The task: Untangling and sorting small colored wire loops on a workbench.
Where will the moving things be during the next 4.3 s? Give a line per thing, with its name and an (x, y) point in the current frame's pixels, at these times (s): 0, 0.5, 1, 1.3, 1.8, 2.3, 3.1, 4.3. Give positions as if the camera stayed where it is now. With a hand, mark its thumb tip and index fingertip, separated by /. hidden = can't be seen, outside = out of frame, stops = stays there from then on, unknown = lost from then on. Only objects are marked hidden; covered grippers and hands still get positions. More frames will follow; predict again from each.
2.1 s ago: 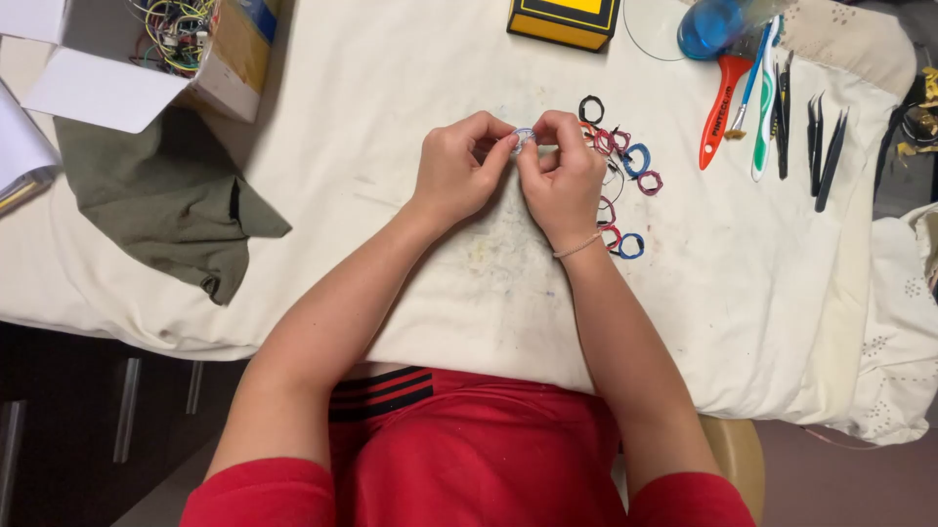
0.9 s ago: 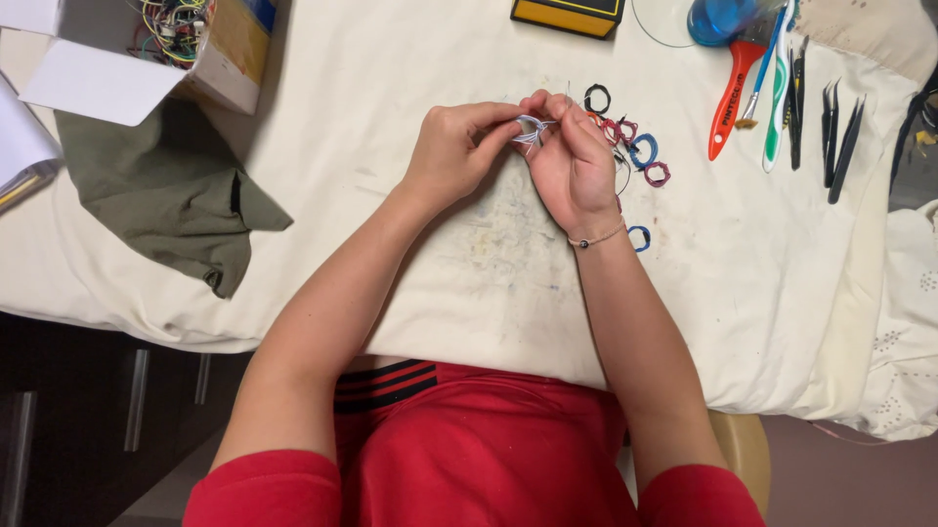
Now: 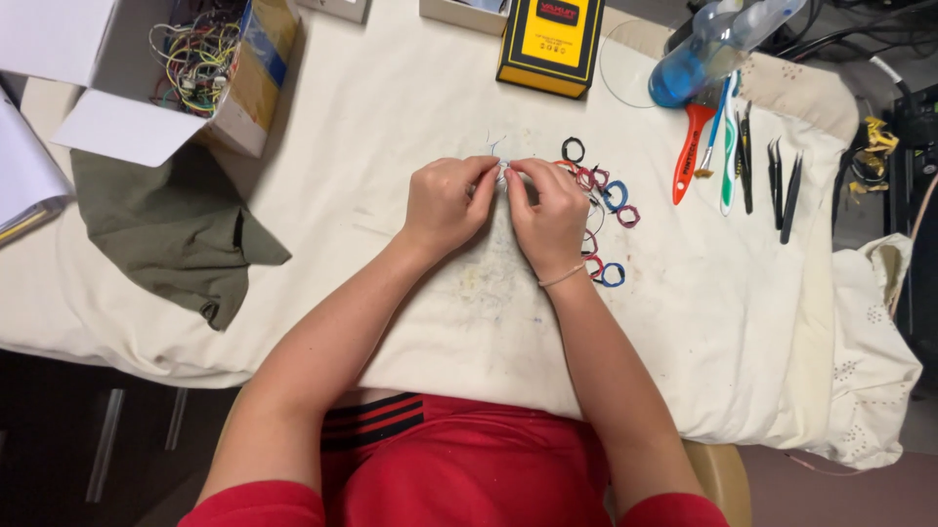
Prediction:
white wire coil: (503, 168) (493, 159) (497, 169) (487, 160) (473, 145) (493, 163) (512, 176) (492, 147)
left hand: (492, 170)/(496, 165) (483, 149)/(492, 146) (488, 160)/(489, 162) (476, 152)/(477, 157) (463, 137)/(470, 135) (481, 165)/(483, 160) (506, 182)/(510, 177) (481, 143)/(483, 144)
right hand: (509, 171)/(510, 165) (559, 165)/(543, 198) (515, 174)/(510, 206) (488, 193)/(487, 201) (553, 153)/(534, 158) (498, 175)/(500, 169) (516, 175)/(521, 173) (547, 152)/(538, 159)

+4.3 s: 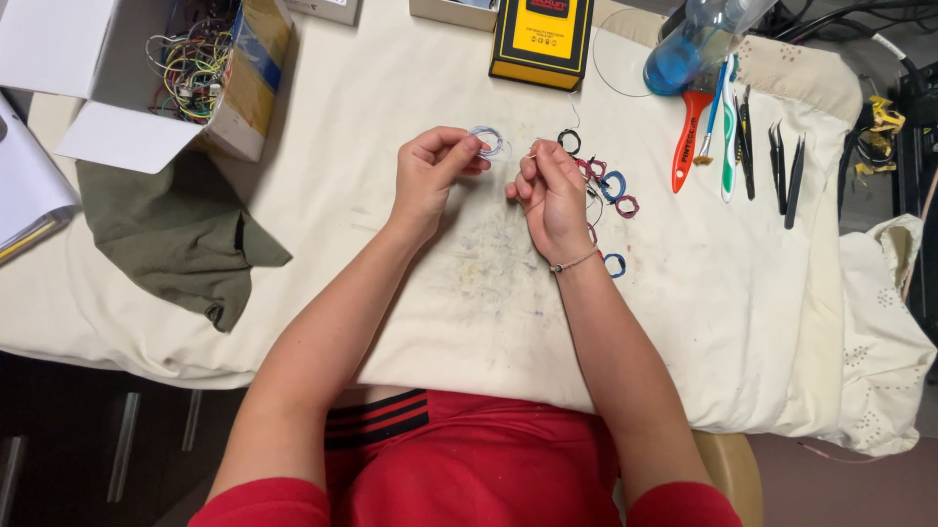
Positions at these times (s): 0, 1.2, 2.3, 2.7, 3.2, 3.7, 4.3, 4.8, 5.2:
white wire coil: (487, 142) (485, 157) (429, 114) (404, 92) (439, 101) (363, 107) (484, 158) (485, 163) (490, 142)
left hand: (475, 138)/(477, 140) (484, 160)/(478, 162) (423, 109)/(432, 115) (400, 93)/(416, 96) (258, 56)/(280, 59) outside/(0, 101) (479, 123)/(499, 113) (468, 145)/(485, 137) (483, 135)/(480, 71)
right hand: (542, 145)/(534, 152) (503, 180)/(502, 188) (481, 200)/(498, 216) (623, 151)/(608, 189) (532, 155)/(558, 122) (648, 119)/(645, 153) (520, 153)/(518, 165) (495, 169)/(497, 166) (492, 172)/(504, 163)

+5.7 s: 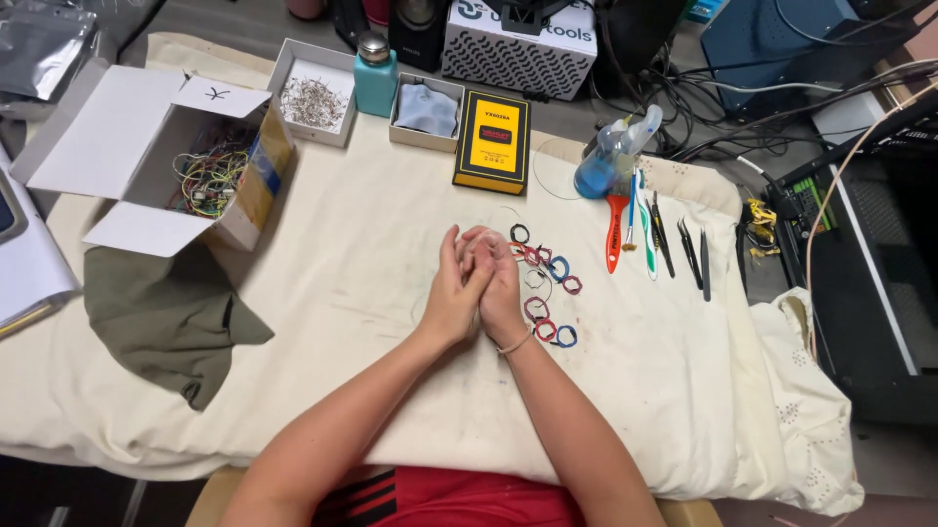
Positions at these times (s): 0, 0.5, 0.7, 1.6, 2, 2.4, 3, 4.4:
white wire coil: (476, 256) (524, 250) (497, 256) (398, 206) (197, 127) hidden hidden hidden
black wire coil: (519, 234) (519, 234) (519, 234) (519, 234) (519, 234) (519, 234) hidden (455, 242)
left hand: (491, 259)/(453, 227) (460, 283)/(456, 298) (452, 244)/(457, 268) (390, 206)/(407, 214) (193, 120)/(173, 139) (237, 149)/(230, 120) (190, 166)/(185, 172) (457, 247)/(456, 233)
right hand: (482, 239)/(473, 253) (536, 231)/(529, 234) (498, 243)/(492, 250) (469, 269)/(464, 251) (499, 247)/(482, 248) (475, 247)/(464, 250) (503, 249)/(490, 235) (461, 252)/(469, 231)

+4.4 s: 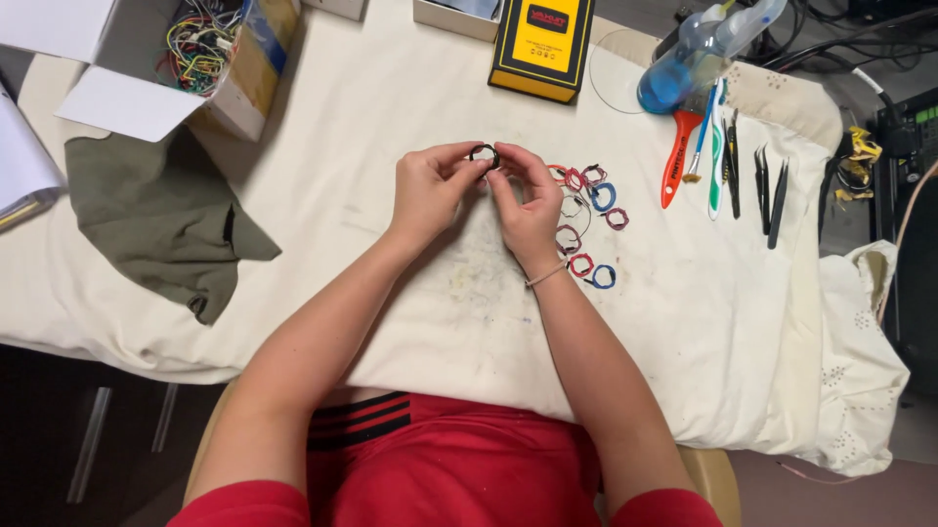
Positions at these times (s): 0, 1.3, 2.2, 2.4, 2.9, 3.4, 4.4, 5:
right hand: (490, 170)/(501, 144) (494, 164)/(488, 156) (516, 156)/(520, 149) (518, 154)/(530, 145) (496, 164)/(489, 147) (485, 172)/(483, 171) (514, 160)/(511, 153) (502, 167)/(510, 142)

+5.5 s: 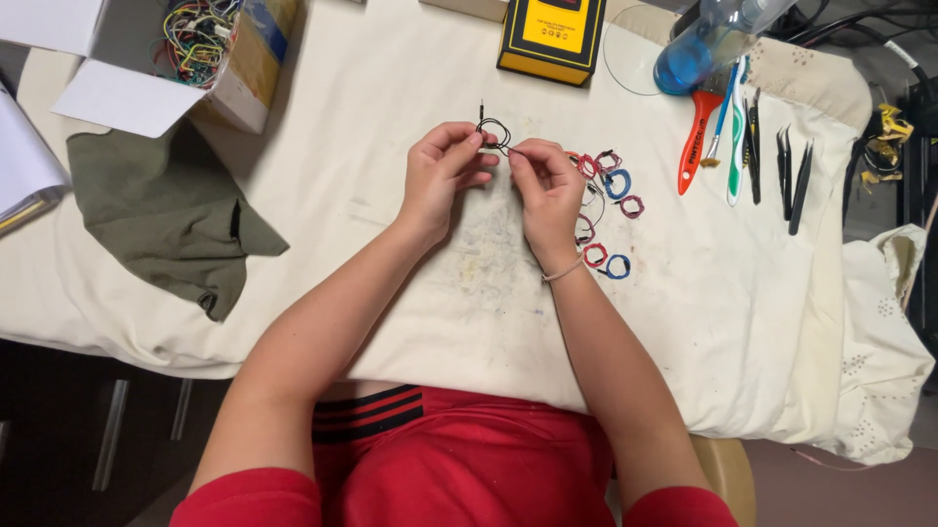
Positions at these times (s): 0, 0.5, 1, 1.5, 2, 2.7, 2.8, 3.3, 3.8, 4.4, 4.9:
black wire coil: (494, 135) (506, 144) (510, 149) (492, 135) (485, 140) (487, 154) (492, 155) (500, 154) (483, 135) (473, 175) (481, 151)
left hand: (478, 135)/(484, 135) (494, 150)/(496, 146) (501, 152)/(499, 155) (462, 120)/(469, 129) (462, 130)/(466, 139) (471, 131)/(478, 135) (474, 134)/(482, 138) (500, 155)/(489, 128) (409, 98)/(410, 92) (486, 154)/(494, 151) (475, 142)/(481, 135)
right hand: (516, 153)/(514, 151) (546, 143)/(555, 139) (527, 150)/(529, 139) (567, 145)/(582, 118) (521, 156)/(516, 127) (510, 178)/(514, 176) (517, 186)/(519, 184) (535, 146)/(547, 141) (581, 142)/(578, 132) (497, 182)/(489, 134) (457, 214)/(492, 120)

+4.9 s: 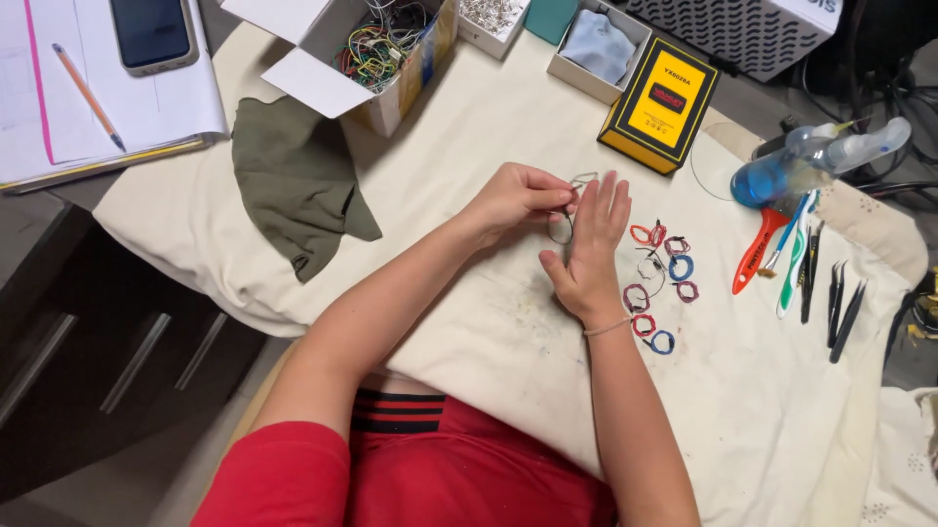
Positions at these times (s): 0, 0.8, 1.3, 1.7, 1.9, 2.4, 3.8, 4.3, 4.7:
red and black wire coil: (676, 246) (676, 246) (656, 268) (651, 243) stops
blue wire coil: (680, 266) (666, 251) (658, 242) (641, 223) stops
maroon wire coil: (686, 291) (675, 258) (670, 239) (651, 217) stops
dark pink wire coil: (636, 299) (636, 299) (642, 285) (632, 271) stops
short thin black wire strand: (664, 280) (664, 280) (649, 251) (639, 230) (632, 217) (644, 187) (597, 152) hidden hidden
left hand: (567, 199)/(571, 195) (374, 58)/(378, 50) unknown
right hand: (539, 254)/(594, 184) (694, 254)/(717, 239) (619, 270)/(696, 242) (673, 240)/(677, 233) (650, 250)/(651, 248) (665, 267)/(673, 262) (662, 248)/(688, 233) (696, 253)/(751, 244) (663, 245)/(672, 243)

